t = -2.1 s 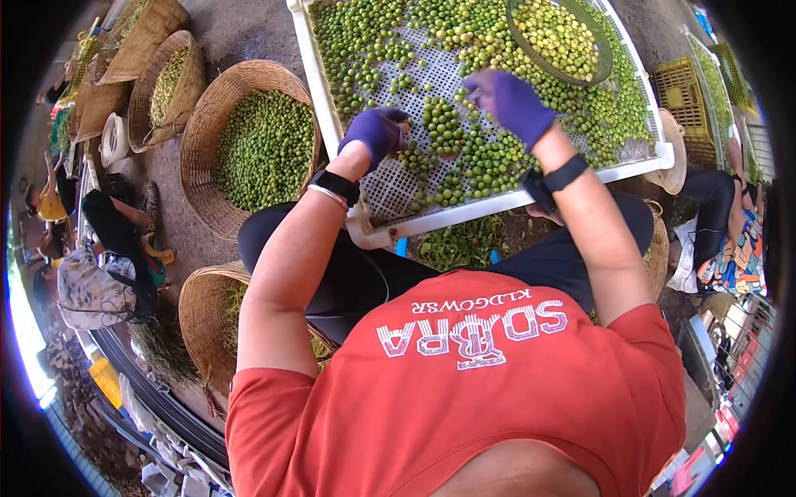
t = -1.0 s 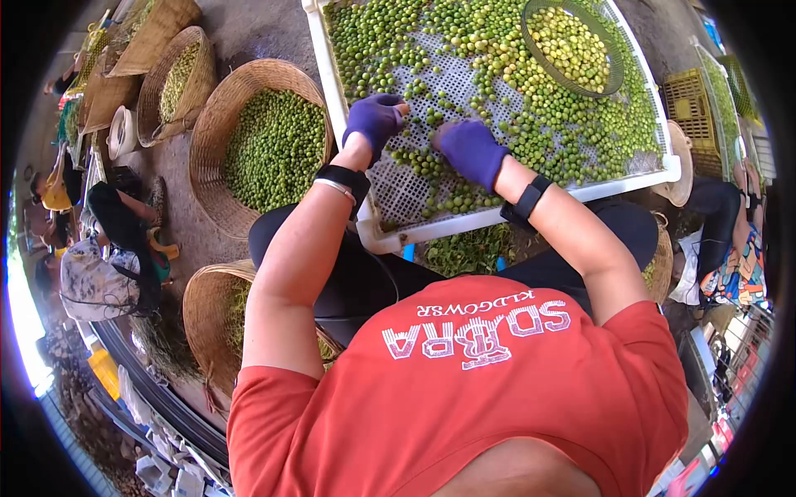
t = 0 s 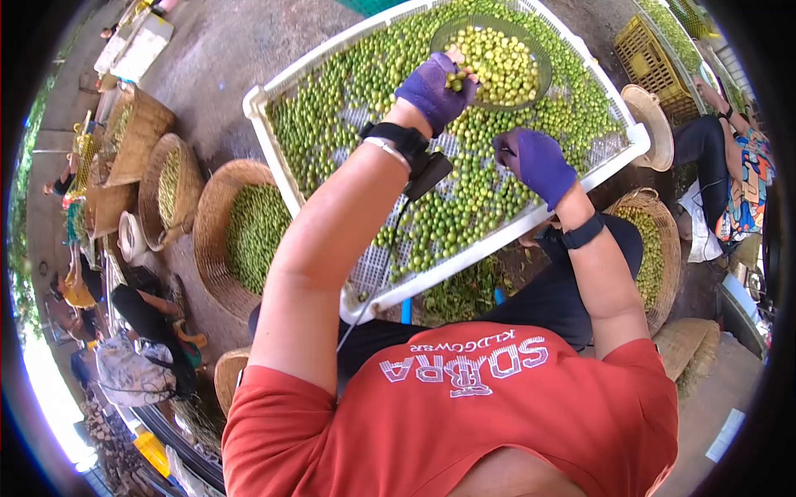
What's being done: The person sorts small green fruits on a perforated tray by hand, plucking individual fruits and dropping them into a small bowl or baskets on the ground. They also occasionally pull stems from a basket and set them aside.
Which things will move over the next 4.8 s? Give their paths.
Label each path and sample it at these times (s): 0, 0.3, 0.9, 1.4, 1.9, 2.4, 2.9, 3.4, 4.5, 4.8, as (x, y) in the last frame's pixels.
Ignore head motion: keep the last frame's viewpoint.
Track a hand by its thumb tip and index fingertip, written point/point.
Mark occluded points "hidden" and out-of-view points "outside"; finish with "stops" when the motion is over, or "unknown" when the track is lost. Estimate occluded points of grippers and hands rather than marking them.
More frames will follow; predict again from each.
small round green mesh bowl of yellowish fruits: (493, 65) (493, 65) (493, 65) (492, 66) (491, 68) (490, 69) (493, 56) (491, 44) (506, 43) (516, 43)
left hand: (468, 72)/(463, 72) (468, 76)/(472, 73) (499, 196)/(495, 153) (483, 293)/(478, 271) (496, 203)/(475, 171) (531, 55)/(476, 37) (392, 129)/(382, 103) (434, 97)/(429, 76) (449, 66)/(436, 43) (475, 107)/(478, 81)
right hand: (502, 153)/(503, 148) (524, 128)/(527, 119) (553, 92)/(550, 67) (553, 130)/(557, 113) (556, 112)/(553, 94) (512, 102)/(501, 122) (527, 98)/(512, 103) (434, 118)/(439, 81) (540, 85)/(538, 83) (554, 81)/(549, 72)

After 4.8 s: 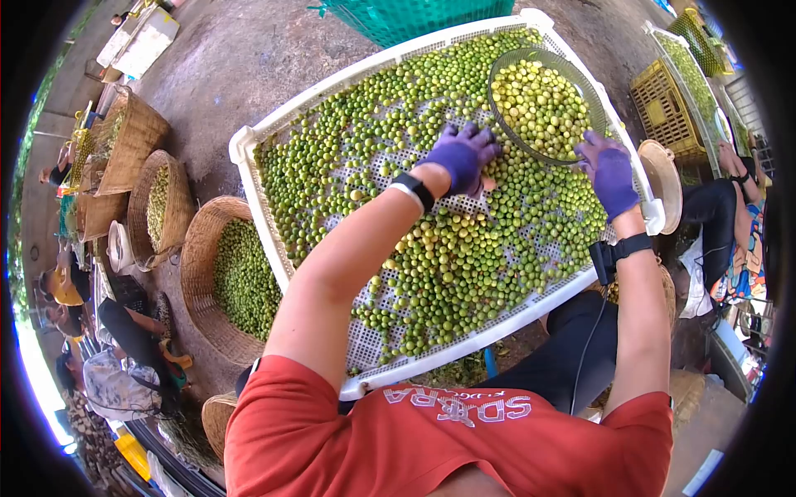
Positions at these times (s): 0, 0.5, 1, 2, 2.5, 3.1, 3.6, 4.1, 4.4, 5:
small round green mesh bowl of yellowish fruits: (546, 107) (552, 91) (552, 91) (552, 91) (552, 91) (551, 88) (514, 112) (481, 141) (435, 177) (435, 177)
left hand: (490, 183)/(497, 150) (451, 143)/(441, 104) (445, 236)/(450, 183) (359, 276)/(353, 246) (376, 292)/(382, 279) (380, 282)/(380, 275) (375, 287)/(376, 280) (359, 290)/(361, 287) (367, 283)/(364, 268) (410, 311)/(417, 289)
right hand: (582, 160)/(579, 148) (509, 165)/(519, 137) (450, 222)/(449, 175) (504, 200)/(502, 182) (408, 241)/(397, 230) (540, 142)/(547, 115) (499, 152)/(504, 122) (482, 197)/(468, 175) (415, 239)/(400, 229) (419, 299)/(405, 274)

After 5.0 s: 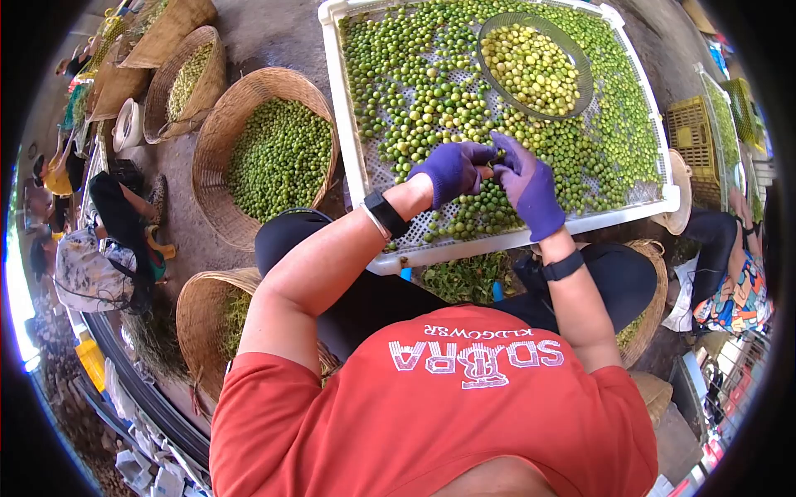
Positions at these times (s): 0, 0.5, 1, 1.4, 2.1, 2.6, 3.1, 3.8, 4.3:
left hand: (488, 174)/(496, 158) (486, 175)/(487, 168) (455, 163)/(452, 154) (337, 89)/(336, 79) (430, 169)/(434, 166) (429, 179)/(434, 172) (456, 135)/(458, 128) (436, 151)/(444, 148) (433, 152)/(436, 145)
right hand: (497, 166)/(493, 137) (504, 171)/(501, 148) (520, 240)/(507, 234) (505, 272)/(499, 263) (516, 193)/(515, 183) (493, 210)/(493, 191) (499, 162)/(505, 149) (485, 152)/(480, 147) (477, 147)/(472, 136)

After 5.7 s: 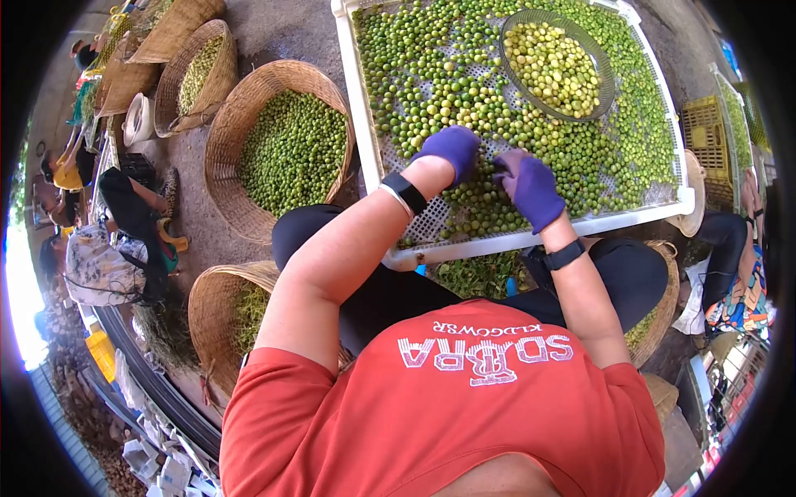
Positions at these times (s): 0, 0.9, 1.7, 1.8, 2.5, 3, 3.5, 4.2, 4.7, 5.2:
left hand: (465, 163)/(466, 153) (442, 160)/(451, 153) (455, 132)/(459, 124) (452, 131)/(457, 123) (453, 144)/(455, 139) (466, 143)/(467, 131) (463, 167)/(463, 155) (462, 149)/(463, 146) (449, 107)/(445, 100) (458, 140)/(454, 135)
right hand: (504, 167)/(504, 159) (512, 176)/(516, 164) (520, 144)/(520, 138) (517, 148)/(516, 143) (509, 137)/(505, 131) (491, 125)/(489, 124) (504, 135)/(506, 122) (493, 129)/(490, 129) (484, 101)/(479, 99) (485, 125)/(485, 123)

